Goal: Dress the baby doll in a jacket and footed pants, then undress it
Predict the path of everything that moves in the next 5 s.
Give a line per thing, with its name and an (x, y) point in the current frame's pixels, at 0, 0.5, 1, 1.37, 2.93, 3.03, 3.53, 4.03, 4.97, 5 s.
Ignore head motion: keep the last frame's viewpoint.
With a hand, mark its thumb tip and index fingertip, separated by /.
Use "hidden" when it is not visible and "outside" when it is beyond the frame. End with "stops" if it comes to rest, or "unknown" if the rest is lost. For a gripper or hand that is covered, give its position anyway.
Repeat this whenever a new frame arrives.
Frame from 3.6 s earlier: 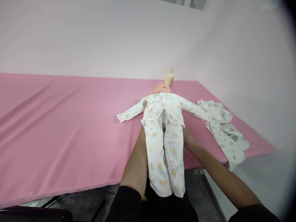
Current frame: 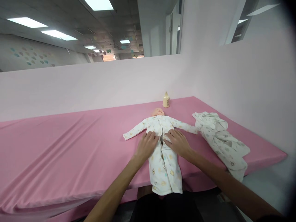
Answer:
left hand: (152, 138)/(155, 140) (159, 131)/(159, 135) (157, 120)/(157, 119) (157, 121)/(158, 120) (155, 117)/(153, 120) (155, 116)/(153, 120) (154, 118)/(154, 119) (158, 120)/(157, 123) (155, 120)/(153, 120) (155, 120)/(153, 120)
right hand: (166, 137)/(167, 137) (168, 139)/(169, 142) (156, 115)/(157, 115) (156, 118)/(156, 116) (159, 120)/(162, 117) (161, 120)/(162, 120) stops

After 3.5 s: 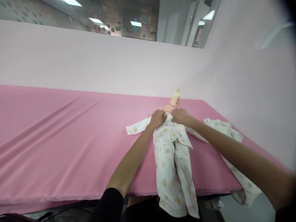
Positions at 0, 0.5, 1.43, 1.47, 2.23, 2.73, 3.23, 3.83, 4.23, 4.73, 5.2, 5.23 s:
white printed baby jacket: (169, 129) (170, 129) (170, 129) (170, 129) (170, 130) (174, 125) (174, 125) (175, 125) (176, 124) (187, 130) (151, 129) (151, 129)
left hand: (165, 115)/(165, 116) (171, 119)/(169, 122) (168, 118)/(166, 118) (168, 118)/(165, 118) (170, 120)/(171, 117) (177, 129)/(170, 126) (171, 124)/(170, 125) (172, 124)/(170, 127) (166, 120)/(163, 118) (148, 117)/(145, 113) (151, 115)/(150, 118) (151, 115)/(150, 118)

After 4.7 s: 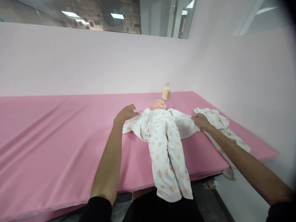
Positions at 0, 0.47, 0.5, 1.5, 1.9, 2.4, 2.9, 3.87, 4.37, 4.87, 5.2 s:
baby doll in printed pants: (163, 131) (163, 131) (163, 131) (164, 133) (166, 132) (167, 132) (167, 133) stops
white printed baby jacket: (178, 122) (143, 126) (143, 126) (138, 130) (138, 130) (139, 132) (139, 130) (140, 133) stops
left hand: (138, 114)/(135, 110) (142, 112)/(142, 115) (142, 112)/(141, 115) (142, 118)/(136, 120) (130, 121)/(127, 123) (130, 120)/(126, 125) (128, 113)/(126, 120) (128, 120)/(126, 125) (131, 116)/(130, 124) (129, 120)/(122, 126) (130, 124)/(124, 129)
right hand: (193, 118)/(194, 119) (167, 111)/(166, 111) (164, 111)/(163, 111) (148, 124)/(140, 118) (149, 123)/(142, 117) (150, 119)/(146, 114) (145, 120)/(143, 116) (143, 119)/(144, 112) (139, 119)/(138, 117) (139, 120)/(139, 118) (139, 115)/(138, 113)

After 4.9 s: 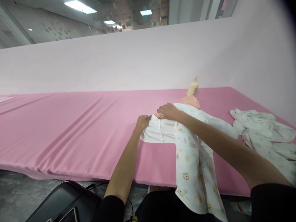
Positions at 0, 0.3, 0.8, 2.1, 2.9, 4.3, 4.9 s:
baby doll in printed pants: (193, 134) (193, 135) hidden (189, 126) (183, 128) (181, 129) (181, 130)
white printed baby jacket: (160, 131) (161, 131) (158, 132) (210, 128) (205, 127) (208, 131) (207, 133)
left hand: (151, 116)/(145, 121) (152, 120)/(146, 124) (157, 118)/(156, 120) (208, 112)/(206, 114) (197, 117)/(197, 118) (204, 119)/(206, 116) (208, 120)/(206, 115)

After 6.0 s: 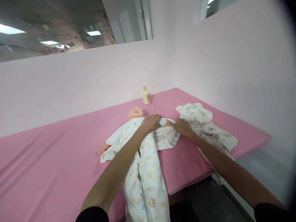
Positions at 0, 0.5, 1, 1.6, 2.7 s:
left hand: (160, 124)/(159, 120) (166, 125)/(165, 119) (168, 123)/(164, 120) (168, 124)/(163, 121) (166, 120)/(163, 115)

